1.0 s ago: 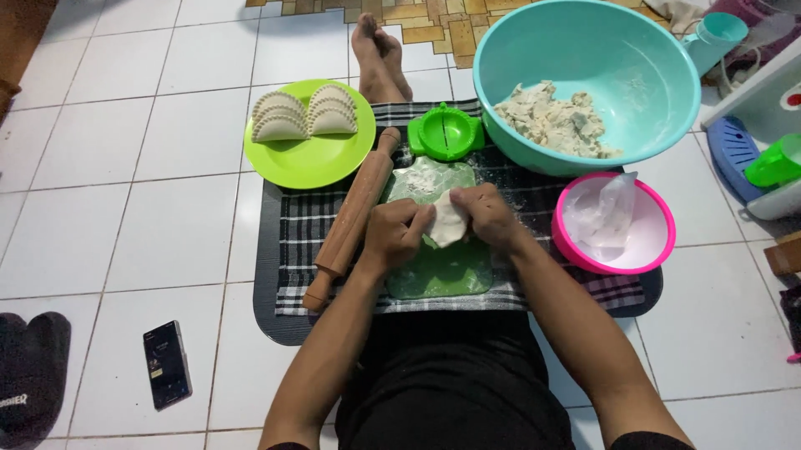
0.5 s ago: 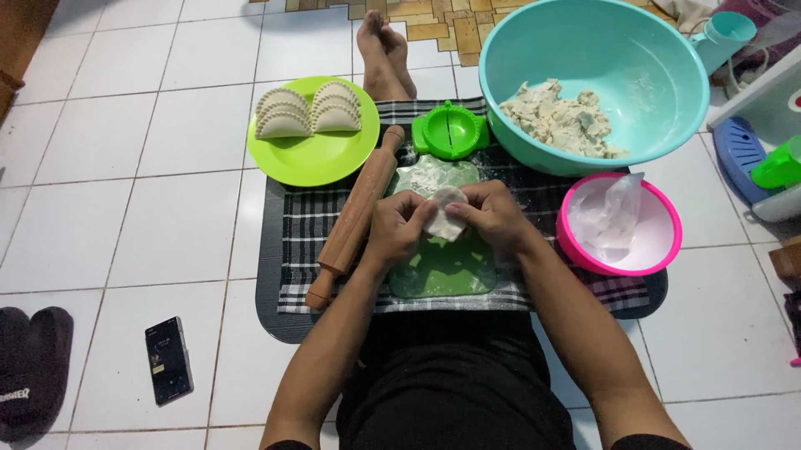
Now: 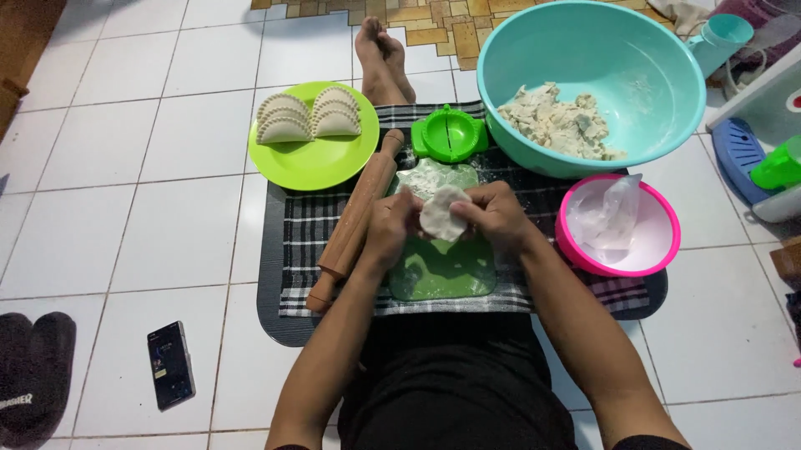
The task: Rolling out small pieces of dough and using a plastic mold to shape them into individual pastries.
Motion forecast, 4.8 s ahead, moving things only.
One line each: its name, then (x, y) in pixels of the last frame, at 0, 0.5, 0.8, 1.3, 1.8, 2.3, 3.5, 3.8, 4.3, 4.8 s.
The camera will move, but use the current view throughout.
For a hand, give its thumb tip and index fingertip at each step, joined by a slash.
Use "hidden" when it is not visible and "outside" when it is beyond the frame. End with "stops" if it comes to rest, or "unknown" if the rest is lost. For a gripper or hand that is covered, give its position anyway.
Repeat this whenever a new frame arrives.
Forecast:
flattened white dough piece: (444, 214) (444, 225) (446, 228) (452, 233) (443, 211) (442, 202) (451, 211) (450, 215) (447, 197) (439, 197)
left hand: (407, 185)/(428, 214) (432, 207)/(433, 216) (436, 210)/(436, 214) (436, 213)/(439, 210) (434, 206)/(429, 205) (432, 212)/(427, 216) (446, 211)/(429, 230) (446, 213)/(433, 227) (448, 217)/(443, 210) (431, 208)/(427, 216)
right hand: (451, 207)/(455, 222) (454, 203)/(451, 217) (451, 205)/(450, 219) (447, 211)/(447, 220) (441, 217)/(447, 224) (444, 221)/(447, 219) (449, 218)/(457, 225) (455, 199)/(460, 223) (448, 214)/(453, 217) (443, 224)/(450, 228)

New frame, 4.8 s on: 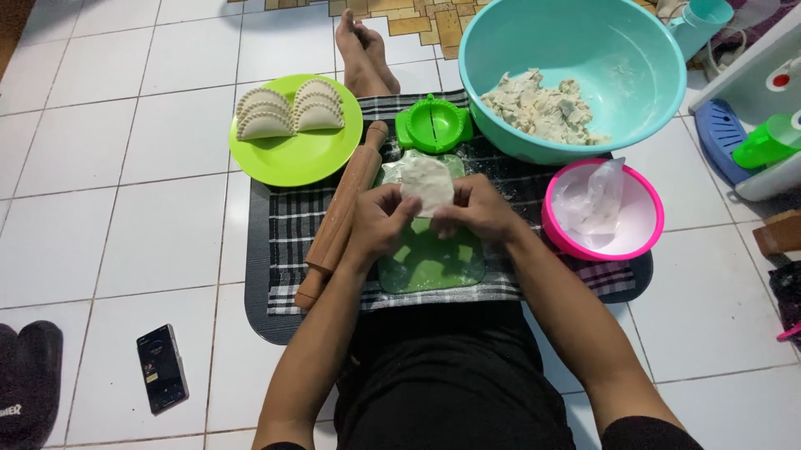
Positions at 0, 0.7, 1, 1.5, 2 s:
flattened white dough piece: (427, 189) (430, 201) (428, 200) (429, 207) (427, 216)
right hand: (431, 215)/(438, 219) (443, 201)/(446, 223) (438, 197)/(441, 215) stops

